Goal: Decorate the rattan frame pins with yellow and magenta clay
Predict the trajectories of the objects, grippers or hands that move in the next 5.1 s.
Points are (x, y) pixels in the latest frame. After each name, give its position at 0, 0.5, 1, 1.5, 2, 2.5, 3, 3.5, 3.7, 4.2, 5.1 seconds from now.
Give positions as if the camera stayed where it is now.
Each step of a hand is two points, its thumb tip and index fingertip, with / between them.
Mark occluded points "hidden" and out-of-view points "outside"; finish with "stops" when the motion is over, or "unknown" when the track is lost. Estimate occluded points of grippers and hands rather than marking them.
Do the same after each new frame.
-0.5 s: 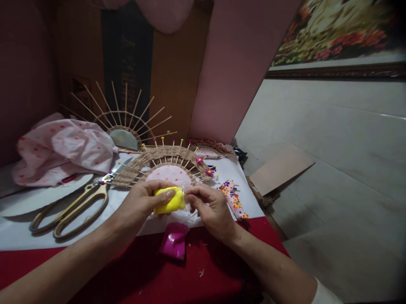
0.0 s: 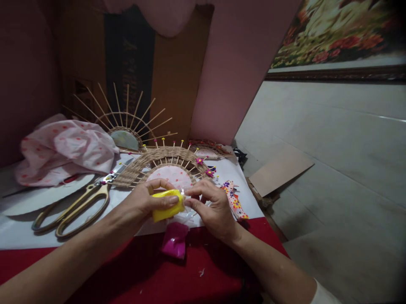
bag of yellow clay: (169, 205) (169, 197) (168, 205) (165, 215) (167, 205) (169, 203) (166, 206) (167, 204) (167, 204) (166, 202) (165, 201)
left hand: (182, 196)/(175, 192) (183, 199)/(178, 195) (183, 201)/(175, 197) (178, 209)/(173, 203) (182, 201)/(173, 197) (182, 199)/(175, 198) (181, 201)/(173, 198) (182, 198)/(173, 197) (182, 198)/(174, 196) (182, 194)/(173, 192) (180, 195)/(171, 193)
right hand: (185, 200)/(183, 198) (182, 202)/(182, 203) (183, 205)/(181, 200) (185, 212)/(178, 210) (182, 207)/(182, 204) (185, 203)/(185, 207) (185, 206)/(179, 203) (187, 202)/(185, 203) (184, 205)/(182, 202) (193, 190)/(194, 191) (190, 194)/(191, 200)

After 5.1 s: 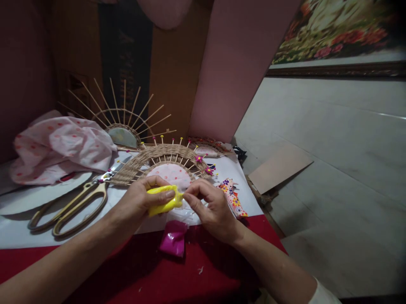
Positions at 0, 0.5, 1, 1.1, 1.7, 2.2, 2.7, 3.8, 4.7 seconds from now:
bag of yellow clay: (164, 200) (162, 190) (167, 198) (165, 200) (169, 201) (167, 205) (165, 205) (156, 206) (148, 226)
left hand: (178, 194)/(169, 191) (175, 186)/(171, 176) (175, 193)/(166, 183) (175, 194)/(164, 184) (179, 196)/(178, 189) (178, 193)/(180, 188) (177, 191)/(177, 189) (176, 190)/(171, 194) (171, 203)/(168, 206)
right hand: (188, 193)/(190, 198) (195, 182)/(191, 186) (192, 187)/(194, 194) (202, 179)/(202, 187) (189, 200)/(184, 200) (180, 207)/(172, 195) (182, 203)/(179, 193) (202, 175)/(200, 179) (183, 194)/(185, 189)

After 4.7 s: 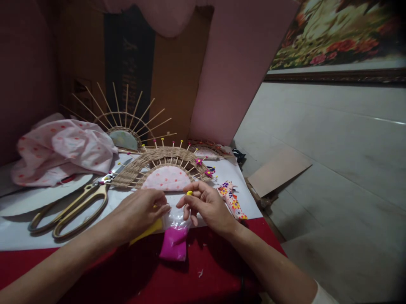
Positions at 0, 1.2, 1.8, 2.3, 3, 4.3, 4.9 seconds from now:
small piece of yellow clay: (190, 193) (169, 195) (170, 194) (171, 193) (171, 193) (182, 202) (182, 205)
left hand: (171, 205)/(168, 208) (180, 197)/(177, 193) (178, 188)/(173, 202) (175, 186)/(179, 199) (177, 197)/(176, 188) (182, 203)/(182, 202) (182, 201)/(181, 206)
right hand: (184, 195)/(185, 191) (182, 212)/(182, 214) (184, 209)/(191, 213) (188, 206)/(184, 207) (190, 185)/(187, 189) (186, 208)/(183, 206) (188, 208)/(182, 203)

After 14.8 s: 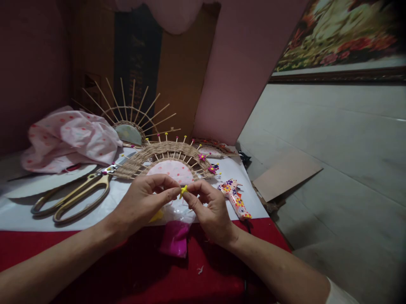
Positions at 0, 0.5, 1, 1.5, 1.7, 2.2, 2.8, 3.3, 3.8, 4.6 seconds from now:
small piece of yellow clay: (183, 191) (184, 189) (182, 188) (182, 190) (182, 189) (181, 187) (183, 187) (180, 184) (184, 145) (185, 146)
left hand: (183, 189)/(180, 193) (183, 188)/(183, 189) (184, 190)/(183, 189) (183, 184)/(184, 191) (185, 192)/(183, 191) (185, 190)/(183, 195) (185, 188)/(181, 198) (181, 181)/(177, 189) (187, 146)/(184, 148) (184, 144)/(183, 145)
right hand: (184, 193)/(182, 195) (185, 192)/(183, 194) (186, 193)/(183, 192) (186, 192)/(184, 196) (185, 193)/(183, 198) (185, 192)/(184, 199) (186, 191)/(186, 198) (188, 188)/(184, 195) (188, 190)/(183, 196) (223, 163)/(217, 169)

